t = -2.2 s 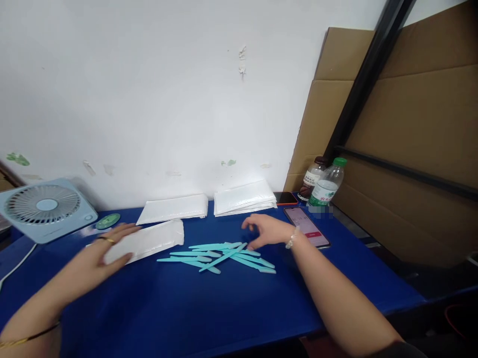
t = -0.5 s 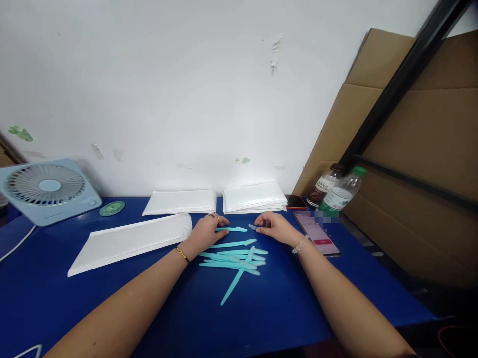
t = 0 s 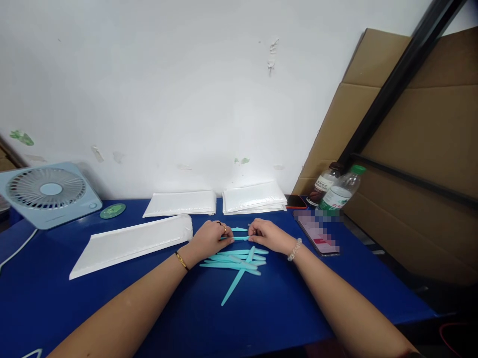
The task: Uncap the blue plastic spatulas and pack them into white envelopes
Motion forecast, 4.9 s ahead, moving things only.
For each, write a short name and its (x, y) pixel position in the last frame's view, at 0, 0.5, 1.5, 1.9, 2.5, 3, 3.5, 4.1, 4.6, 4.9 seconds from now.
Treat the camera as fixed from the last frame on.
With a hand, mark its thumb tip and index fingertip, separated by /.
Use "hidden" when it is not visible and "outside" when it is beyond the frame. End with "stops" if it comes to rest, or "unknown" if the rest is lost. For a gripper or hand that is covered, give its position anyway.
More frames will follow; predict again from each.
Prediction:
blue plastic spatula: (230, 239) (225, 230) hidden hidden hidden hidden hidden hidden hidden hidden
blue plastic spatula: (239, 275) (239, 275) (227, 230) hidden hidden hidden hidden hidden hidden hidden
left hand: (235, 239)/(232, 240) (226, 230)/(228, 225) (225, 230)/(227, 225) (234, 235)/(233, 233) (230, 231)/(228, 233) (229, 254)/(225, 253) (230, 231)/(227, 234) (229, 235)/(235, 223) (233, 229)/(232, 234) (224, 227)/(229, 220)
right hand: (250, 239)/(251, 239) (254, 244)/(251, 239) (260, 232)/(262, 230) (258, 246)/(259, 244) (255, 232)/(256, 233) (251, 233)/(252, 235) (247, 231)/(249, 234) (262, 260)/(261, 257) (255, 232)/(254, 232) (257, 237)/(258, 233)

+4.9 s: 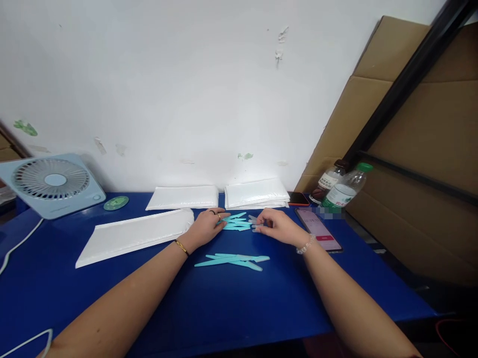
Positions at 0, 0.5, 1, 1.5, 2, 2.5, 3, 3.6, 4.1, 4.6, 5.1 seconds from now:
blue plastic spatula: (242, 258) (240, 245) (230, 228) hidden hidden hidden hidden hidden hidden hidden hidden
blue plastic spatula: (222, 261) (222, 261) (222, 261) (226, 246) (229, 225) hidden hidden hidden hidden hidden hidden
blue plastic spatula: (235, 262) (235, 262) (235, 262) (235, 262) (235, 262) (233, 260) (236, 229) (232, 228) (233, 227) (240, 252) (240, 252)
left hand: (226, 221)/(231, 215) (239, 231)/(238, 230) (227, 223)/(233, 212) (233, 222)/(236, 216) (232, 221)/(229, 225) (232, 227)/(235, 217) (237, 227)/(234, 237) (236, 223)/(231, 232) (237, 226)/(233, 234) (239, 243)/(237, 238) (227, 222)/(225, 228)
right hand: (259, 232)/(259, 229) (258, 246)/(259, 245) (258, 226)/(259, 225) (245, 245)/(247, 244) (256, 224)/(259, 225) (251, 272)/(251, 260) (256, 228)/(258, 228) (264, 210)/(262, 211) (257, 214)/(254, 217) (260, 233)/(260, 231) (262, 217)/(259, 216)

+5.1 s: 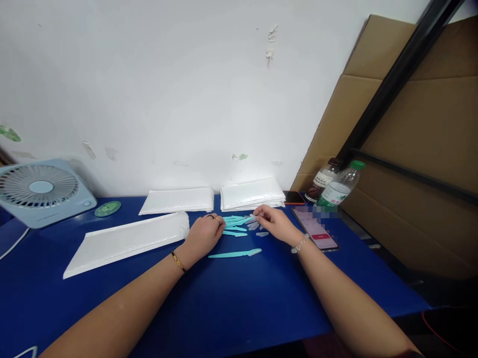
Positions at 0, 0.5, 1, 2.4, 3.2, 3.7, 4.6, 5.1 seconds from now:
left hand: (223, 225)/(221, 231) (225, 224)/(223, 232) (224, 222)/(222, 229) (227, 234)/(227, 234) (228, 231)/(225, 237) (228, 229)/(225, 233) stops
right hand: (258, 219)/(255, 217) (262, 210)/(256, 203) (260, 209)/(259, 211) (263, 236)/(264, 236) (255, 236)/(254, 237) (255, 234)/(254, 236) (267, 224)/(263, 224) (264, 230)/(262, 229)

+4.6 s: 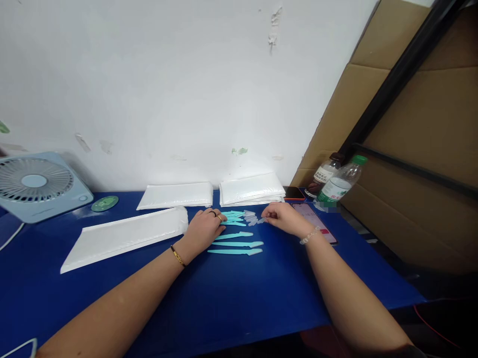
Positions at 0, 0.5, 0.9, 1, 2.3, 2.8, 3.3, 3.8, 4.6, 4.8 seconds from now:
right hand: (266, 220)/(263, 220) (263, 225)/(261, 224) (262, 225)/(261, 224) (262, 223)/(261, 224) (257, 224)/(255, 224) (253, 226)/(254, 226) (250, 231)/(250, 232) (254, 224)/(253, 223) (255, 228)/(255, 228) (253, 224)/(253, 223)

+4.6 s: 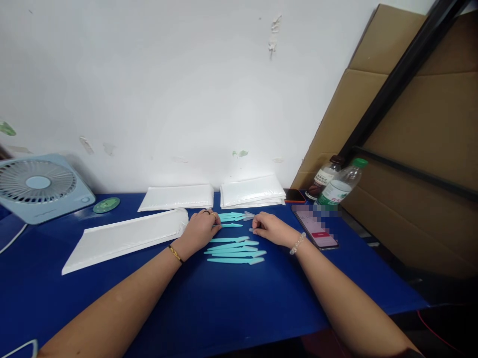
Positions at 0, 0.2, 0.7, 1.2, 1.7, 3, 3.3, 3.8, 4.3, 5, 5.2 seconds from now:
blue plastic spatula: (223, 226) (226, 224) (230, 233) (228, 233) (228, 233) hidden hidden hidden hidden hidden hidden
blue plastic spatula: hidden hidden hidden hidden hidden (225, 212) (225, 212) (225, 215) (230, 220) stops
left hand: (220, 225)/(218, 227) (221, 225)/(219, 227) (228, 232)/(225, 235) (221, 222)/(218, 225) (223, 219)/(221, 224) (219, 219)/(217, 225) (224, 221)/(222, 227) (220, 219)/(223, 216) (231, 239)/(233, 217) (233, 255)/(234, 218) unknown
right hand: (255, 231)/(255, 230) (253, 226)/(253, 226) (248, 234)/(248, 234) (253, 221)/(252, 223) (251, 220)/(251, 223) (253, 218)/(252, 221) (251, 224)/(250, 228) (252, 215)/(250, 216) (249, 218)/(248, 218) (243, 222)/(241, 222) (242, 221)/(240, 221)

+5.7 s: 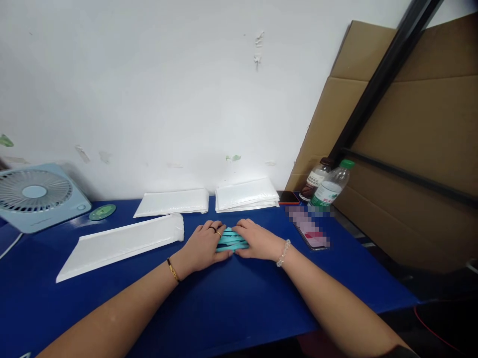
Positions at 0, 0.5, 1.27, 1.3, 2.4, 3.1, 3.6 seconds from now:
white padded envelope: (122, 245) (122, 245) (122, 245) (122, 245) (137, 235) (192, 239) (208, 241)
bunch of blue plastic spatulas: (226, 241) (223, 246) (239, 236) (239, 236) (248, 227) (267, 218) (261, 211)
left hand: (231, 252)/(229, 230) (221, 251)/(224, 246) (254, 250)/(245, 256) (253, 252)/(245, 256) (158, 231)/(171, 219) (204, 243)/(210, 211) (220, 245)/(227, 217)
right hand: (238, 254)/(231, 233) (236, 251)/(231, 242) (242, 237)/(231, 211) (241, 239)/(228, 219) (233, 225)/(232, 227) (255, 205)/(255, 210) (252, 204)/(243, 203)

